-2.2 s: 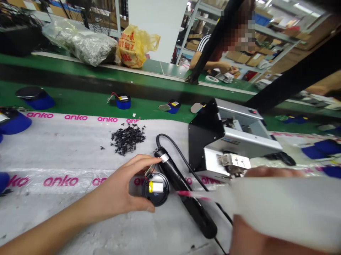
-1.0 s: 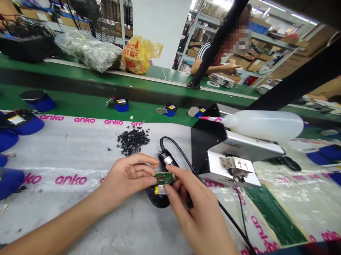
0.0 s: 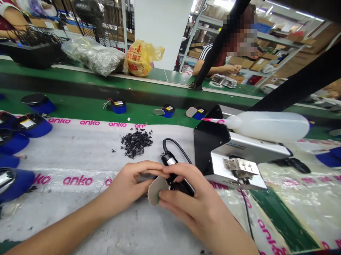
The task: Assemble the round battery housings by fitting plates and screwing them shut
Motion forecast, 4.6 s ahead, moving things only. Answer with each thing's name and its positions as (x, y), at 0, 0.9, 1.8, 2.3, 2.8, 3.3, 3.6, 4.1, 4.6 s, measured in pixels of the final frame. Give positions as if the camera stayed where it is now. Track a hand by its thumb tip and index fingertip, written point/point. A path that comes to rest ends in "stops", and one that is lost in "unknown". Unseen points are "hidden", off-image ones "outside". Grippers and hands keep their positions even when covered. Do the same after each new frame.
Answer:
round blue and black battery housing: (166, 190) (159, 188) (160, 192) (160, 192) (163, 188) (163, 191) (163, 192) (158, 192) (162, 191)
green circuit board with grey back: (158, 191) (166, 187) (158, 182) (158, 182) (173, 186) (177, 205) (174, 194) (160, 191) (163, 189)
left hand: (158, 180)/(167, 170) (128, 151)/(128, 152) (155, 174)/(154, 169) (157, 180)/(156, 175) (164, 201)/(165, 155) (167, 202)/(171, 177) (170, 186)/(174, 182) (159, 188)/(171, 173) (165, 184)/(172, 173)
right hand: (170, 193)/(160, 194) (170, 196)/(164, 173) (163, 192)/(160, 177) (169, 198)/(160, 181) (175, 189)/(165, 165) (178, 216)/(174, 189) (176, 205)/(171, 180) (170, 203)/(157, 189) (170, 198)/(159, 187)

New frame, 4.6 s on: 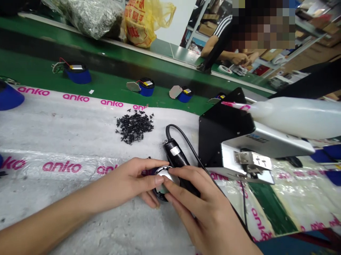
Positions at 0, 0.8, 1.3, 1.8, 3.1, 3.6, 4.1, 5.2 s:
round black cover: hidden (332, 162) (306, 147) (251, 210) hidden hidden hidden (169, 193)
right hand: (174, 191)/(162, 179) (308, 168)/(309, 164) (306, 152)/(308, 147) (234, 218)/(270, 201) unknown

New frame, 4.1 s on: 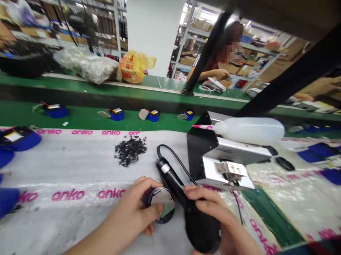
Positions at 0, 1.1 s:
round blue and black battery housing: (159, 204) (151, 205)
left hand: (166, 204)/(164, 192) (154, 209)/(167, 192)

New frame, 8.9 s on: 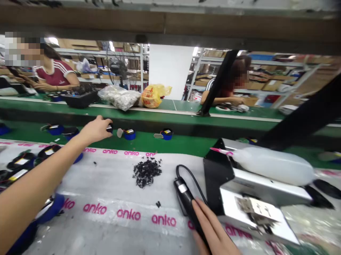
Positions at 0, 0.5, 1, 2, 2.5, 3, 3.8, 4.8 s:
white squeeze bottle with pink nozzle: (274, 166) (274, 163) outside (296, 186) (284, 160) (281, 163) stops
round blue and black battery housing: (109, 128) (176, 232) (175, 245) (176, 243) (177, 244) (169, 237) (166, 234) (170, 231)
green circuit board with grey back: hidden hidden (160, 248) (161, 246) (160, 249) (152, 233) (170, 233) (165, 239)
left hand: (116, 133)/(115, 125) outside/(184, 212) outside/(182, 224) outside/(181, 222) outside/(181, 223) (151, 194)/(155, 197) (158, 205)/(157, 208) (164, 230)/(167, 209)

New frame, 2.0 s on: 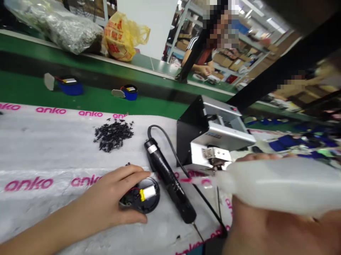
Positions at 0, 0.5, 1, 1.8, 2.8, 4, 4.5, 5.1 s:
white squeeze bottle with pink nozzle: (247, 133) (244, 114) (239, 117) stops
round blue and black battery housing: (145, 195) (146, 195) (137, 194) (133, 191) (138, 187) (133, 193) (137, 195) (141, 196)
green circuit board with grey back: (128, 202) (128, 203) (115, 195) (138, 190) (131, 197) (143, 191) (151, 208) (147, 208)
left hand: (145, 216)/(152, 176) (144, 214)/(151, 177) (117, 156)/(123, 159) (124, 166)/(124, 168) (131, 189)/(136, 167) (144, 198)/(141, 170) (135, 209)/(154, 177) (146, 186)/(154, 184)

